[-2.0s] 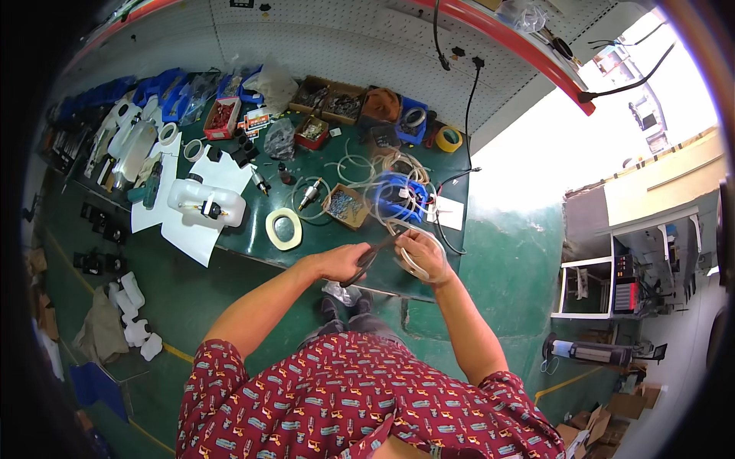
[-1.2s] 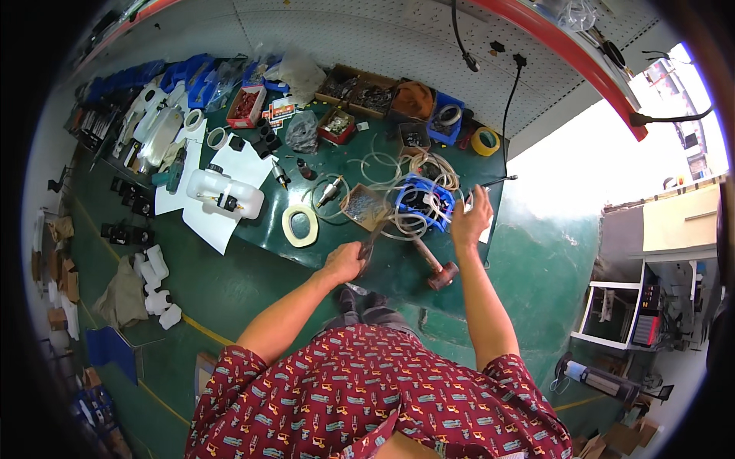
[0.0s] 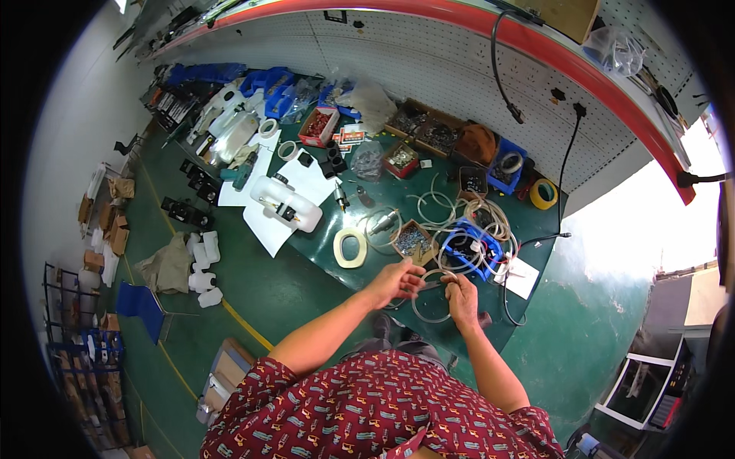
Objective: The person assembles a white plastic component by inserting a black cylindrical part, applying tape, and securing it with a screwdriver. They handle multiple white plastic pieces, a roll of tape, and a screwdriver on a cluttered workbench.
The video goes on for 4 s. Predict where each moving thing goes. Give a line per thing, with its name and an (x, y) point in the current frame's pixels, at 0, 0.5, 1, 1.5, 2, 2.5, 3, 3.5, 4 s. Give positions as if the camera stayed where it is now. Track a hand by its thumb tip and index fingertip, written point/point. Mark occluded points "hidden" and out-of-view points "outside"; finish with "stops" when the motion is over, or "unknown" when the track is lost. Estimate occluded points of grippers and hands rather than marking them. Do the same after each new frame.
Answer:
curved length of translucent tubing: (427, 314) (394, 285) (352, 276) (338, 285) (340, 280) (343, 281) (340, 279) (331, 269) (341, 279)
small brown bottle with black nozzle: (365, 197) (365, 197) (357, 206) (353, 206) (345, 224) (342, 227) (337, 228) (329, 218) (354, 202)
left hand: (416, 264)/(423, 274) (394, 277)/(392, 284) (367, 217)/(357, 196) (364, 215)/(368, 201) (345, 240)/(356, 224) (341, 240)/(353, 224) (335, 240)/(347, 225) (324, 232)/(338, 216) (356, 214)/(359, 202)
right hand: (451, 283)/(443, 280) (403, 275)/(405, 249) (383, 262)/(385, 261) (387, 255)/(384, 252) (386, 243)/(383, 240) (383, 248)/(383, 243) (377, 248)/(377, 244) (366, 240)/(366, 235) (373, 254)/(372, 252)

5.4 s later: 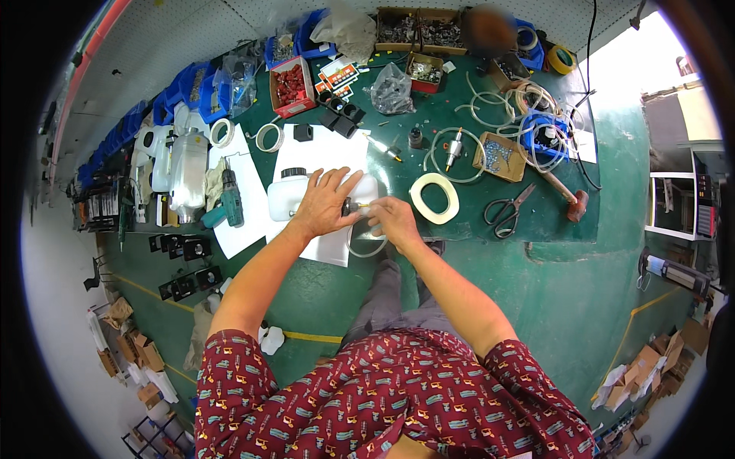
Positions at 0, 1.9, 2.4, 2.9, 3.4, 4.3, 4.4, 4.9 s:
curved length of translucent tubing: (365, 252) (371, 263) (371, 259) (379, 261) (378, 250) (335, 133) (274, 136) (114, 189)
white plastic tank with mounted pump: (319, 197) (317, 195) (317, 196) (316, 196) (319, 200) (292, 217) (263, 223) (136, 219)
right hand: (372, 207)/(370, 206) (374, 211)/(373, 212) (374, 212)/(377, 210) (375, 211)/(380, 212) (415, 231)/(422, 220) (407, 213)/(405, 210) (402, 216)/(401, 214) (418, 232)/(417, 230)

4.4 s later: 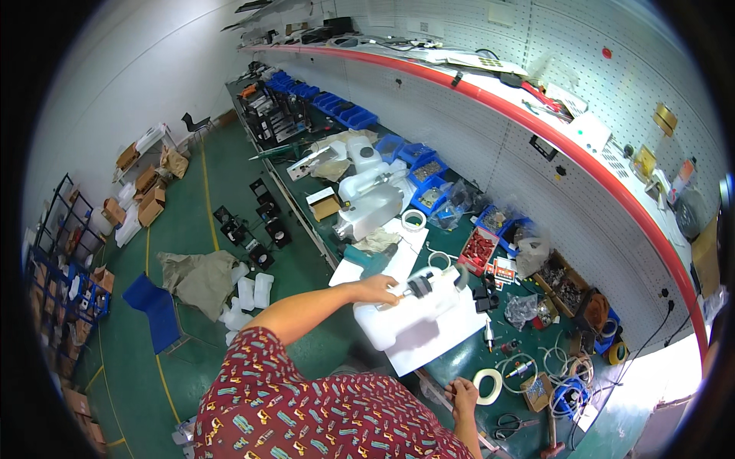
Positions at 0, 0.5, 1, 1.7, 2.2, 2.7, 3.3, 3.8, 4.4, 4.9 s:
curved length of translucent tubing: (459, 273) (323, 141) hidden hidden hidden hidden hidden hidden hidden hidden
white plastic tank with mounted pump: (408, 308) (314, 179) (323, 169) (344, 151) stops
white plastic tank with black cap: (239, 321) (239, 321) (239, 321) (239, 321) (239, 321) (239, 321) (246, 326) (252, 327) (235, 339) (285, 234)
left hand: (395, 303)/(397, 287) (312, 183)/(310, 191) (325, 162)/(317, 171) (294, 224)/(295, 227) (265, 380)/(261, 384) (251, 339)/(240, 329) (251, 338)/(245, 326) (252, 341)/(246, 337) (232, 344)/(228, 345) (247, 252)/(264, 251)
right hand: (456, 381)/(455, 379) (451, 398)/(450, 396) (374, 423)/(370, 423) (387, 356)/(385, 350) (360, 285)/(354, 287) (369, 355)/(366, 360) (342, 372)/(343, 378) (334, 373)/(332, 379) (356, 345)/(350, 347) (374, 386)/(371, 389)

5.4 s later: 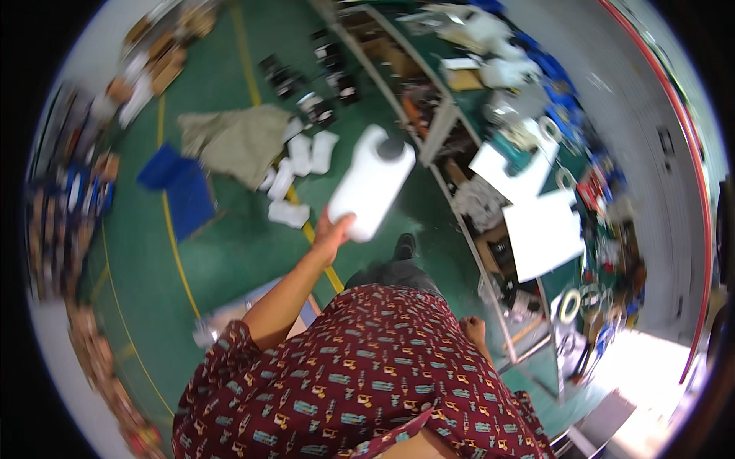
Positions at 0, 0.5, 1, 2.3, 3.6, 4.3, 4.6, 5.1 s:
white plastic tank with black cap: (371, 184) (314, 308) (307, 284) (364, 308) (490, 266) (574, 278) (562, 242) (567, 240)
left hand: (348, 216)/(339, 203) (314, 314)/(312, 312) (312, 301)/(306, 300) (361, 321)/(353, 312) (451, 294)/(449, 263) (549, 301)/(556, 271) (543, 245)/(540, 210) (548, 237)/(543, 209)
right hand: (463, 318)/(461, 322) (476, 279)/(472, 280) (468, 266)/(465, 266) (330, 271)/(305, 250) (488, 290)/(491, 276) (561, 290)/(567, 278) (555, 265)/(565, 246) (562, 263)/(575, 251)

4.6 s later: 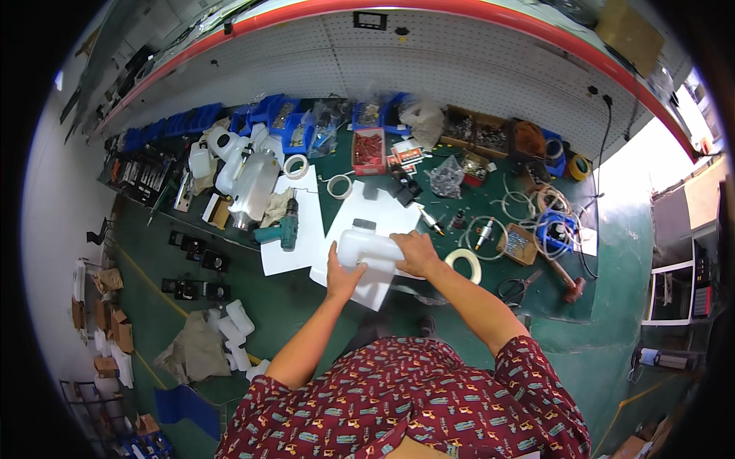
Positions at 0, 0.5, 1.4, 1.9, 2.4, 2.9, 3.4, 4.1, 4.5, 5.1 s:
silver and black cylindrical pump: (431, 220) (431, 220) (429, 220) (425, 239) (433, 262) (461, 278) (463, 279) (466, 236) (452, 223) (467, 225)
short translucent tube piece: hidden hidden hidden hidden hidden (436, 224) (430, 223) (430, 221) (402, 221) (428, 213)
left hand: (364, 267)/(335, 244) (366, 252)/(348, 231) (337, 259)/(321, 240) (395, 244)/(397, 234) (419, 272)/(414, 274) (434, 233)/(427, 232) (434, 234)/(433, 230) (431, 225)/(428, 227) (409, 224)/(408, 225) (424, 214)/(427, 216)
right hand: (398, 264)/(392, 238) (407, 252)/(410, 228) (432, 227)/(433, 217) (428, 239)/(429, 232) (436, 258)/(435, 257) (466, 268)/(459, 264) (464, 273)/(458, 268) (452, 237)/(462, 232) (440, 225)/(451, 215) (464, 235)/(468, 218)

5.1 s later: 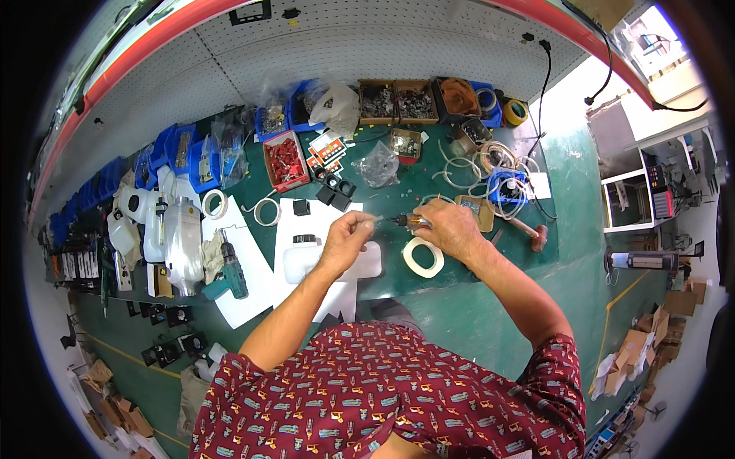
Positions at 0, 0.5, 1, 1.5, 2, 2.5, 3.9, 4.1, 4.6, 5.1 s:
small brown bottle with black nozzle: (412, 220) (413, 224) (410, 224) (405, 220) (396, 202) stops
silver and black cylindrical pump: (421, 223) (423, 222) (423, 222) (417, 219) (404, 204) (425, 214) (409, 261) (406, 260) (395, 229) (397, 227)
short translucent tube piece: (374, 219) (380, 226) (381, 226) (375, 222) (328, 218) (342, 218) (379, 250) (377, 250) hidden hidden
left hand: (370, 223)/(374, 222) (378, 229)/(382, 227) (380, 229)/(383, 227) (371, 226)/(373, 224) (328, 221)/(334, 219) (339, 224)/(345, 221) (377, 253)/(384, 253) (371, 253)/(380, 253) (337, 265)/(341, 262) (340, 276)/(341, 281)
right hand: (420, 233)/(419, 213) (426, 231)/(426, 217) (429, 230)/(429, 218) (415, 231)/(411, 209) (389, 212)/(394, 202) (409, 220)/(414, 207) (400, 271)/(393, 252) (399, 271)/(393, 252) (398, 237)/(392, 221) (345, 286)/(341, 271)

